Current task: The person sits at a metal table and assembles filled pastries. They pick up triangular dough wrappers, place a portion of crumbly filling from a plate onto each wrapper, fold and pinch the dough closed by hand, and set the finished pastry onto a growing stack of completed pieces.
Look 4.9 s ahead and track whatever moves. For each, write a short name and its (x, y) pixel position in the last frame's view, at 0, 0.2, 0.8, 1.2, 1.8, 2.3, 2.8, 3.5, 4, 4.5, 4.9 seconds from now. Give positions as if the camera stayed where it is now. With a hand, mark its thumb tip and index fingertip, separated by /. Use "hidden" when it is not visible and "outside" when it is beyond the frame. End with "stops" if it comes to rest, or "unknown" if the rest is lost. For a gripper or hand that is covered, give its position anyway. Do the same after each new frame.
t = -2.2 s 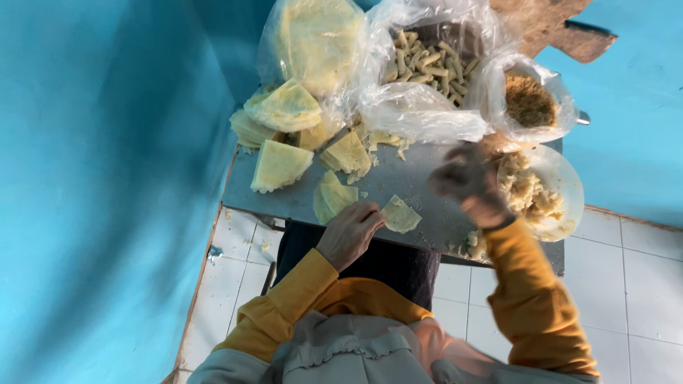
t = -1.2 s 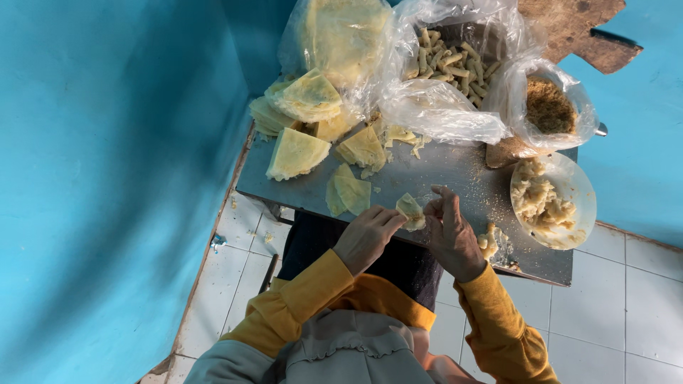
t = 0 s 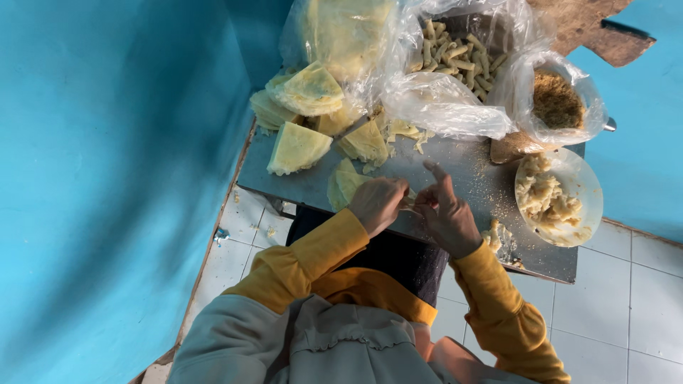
triangular dough wrapper: (409, 199) (411, 197) (410, 207) (412, 200) (497, 77) hidden hidden hidden hidden hidden hidden
triangular dough wrapper: (345, 185) (345, 185) (345, 185) (345, 185) (362, 194) (371, 196) (411, 216) (403, 219) stops
left hand: (399, 201)/(399, 199) (396, 213)/(397, 209) (398, 226)/(397, 213) (406, 211)/(392, 179) (354, 182)/(357, 175) (368, 187)/(367, 185) (393, 223)/(396, 210) (384, 234)/(385, 220) (385, 234)/(389, 227) (385, 234)/(394, 228) (383, 235)/(388, 228)
right hand: (421, 204)/(427, 166) (415, 211)/(418, 184) (418, 219)/(414, 197) (438, 224)/(425, 186) (501, 109)/(505, 85) (378, 191)/(407, 148) (459, 209)/(466, 183) (515, 281)/(491, 247) (477, 252)/(451, 230) (432, 221)/(418, 197) (495, 214)/(468, 197)

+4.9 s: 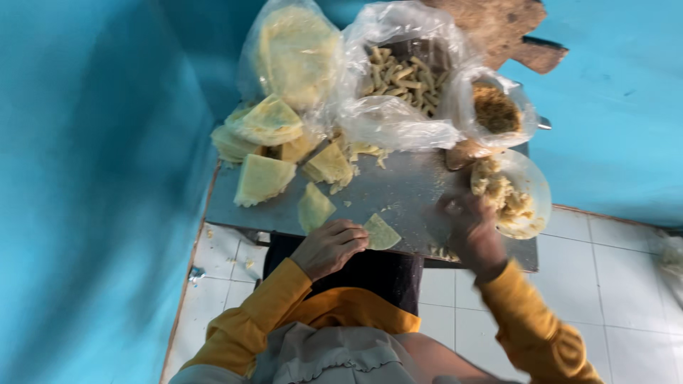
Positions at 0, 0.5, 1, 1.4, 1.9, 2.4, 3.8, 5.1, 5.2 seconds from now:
triangular dough wrapper: (381, 233) (377, 235) (380, 232) (375, 231) (378, 228) (383, 227) (380, 226) (374, 210) (377, 209)
left hand: (361, 250)/(365, 242) (359, 251)/(359, 244) (362, 248)/(359, 245) (364, 248)/(362, 242) (367, 242)/(363, 239) (370, 251)/(378, 234) (369, 233)/(372, 228) (351, 220)/(348, 191) (328, 222)/(327, 199)
right hand: (461, 215)/(435, 203) (471, 114)/(472, 94) (506, 108)/(520, 94) (376, 233)/(381, 217) (396, 242)/(395, 229) (395, 248)/(390, 232) (389, 232)/(385, 193) (384, 222)/(387, 188) (394, 202)/(381, 184)

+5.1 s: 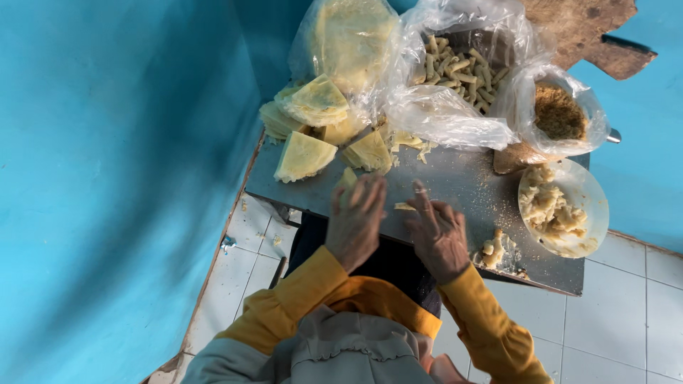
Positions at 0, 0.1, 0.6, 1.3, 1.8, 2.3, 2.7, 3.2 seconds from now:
triangular dough wrapper: (406, 206) (409, 205) (457, 76) stops
triangular dough wrapper: (347, 183) (353, 189) (354, 192) (436, 198) (421, 228) (415, 229) stops
left hand: (381, 212)/(382, 182) (358, 211)/(360, 187) (352, 195)/(352, 182) (411, 212)/(415, 205) (401, 243)/(403, 230) (398, 243)/(401, 232) (399, 247)/(406, 233) (400, 247)/(406, 235)
right hand: (415, 219)/(423, 185) (429, 200)/(417, 179) (366, 202)/(364, 184) (441, 203)/(461, 165) (536, 277)/(508, 249) (529, 273)/(506, 257) (428, 239)/(412, 212) (438, 242)/(419, 226)

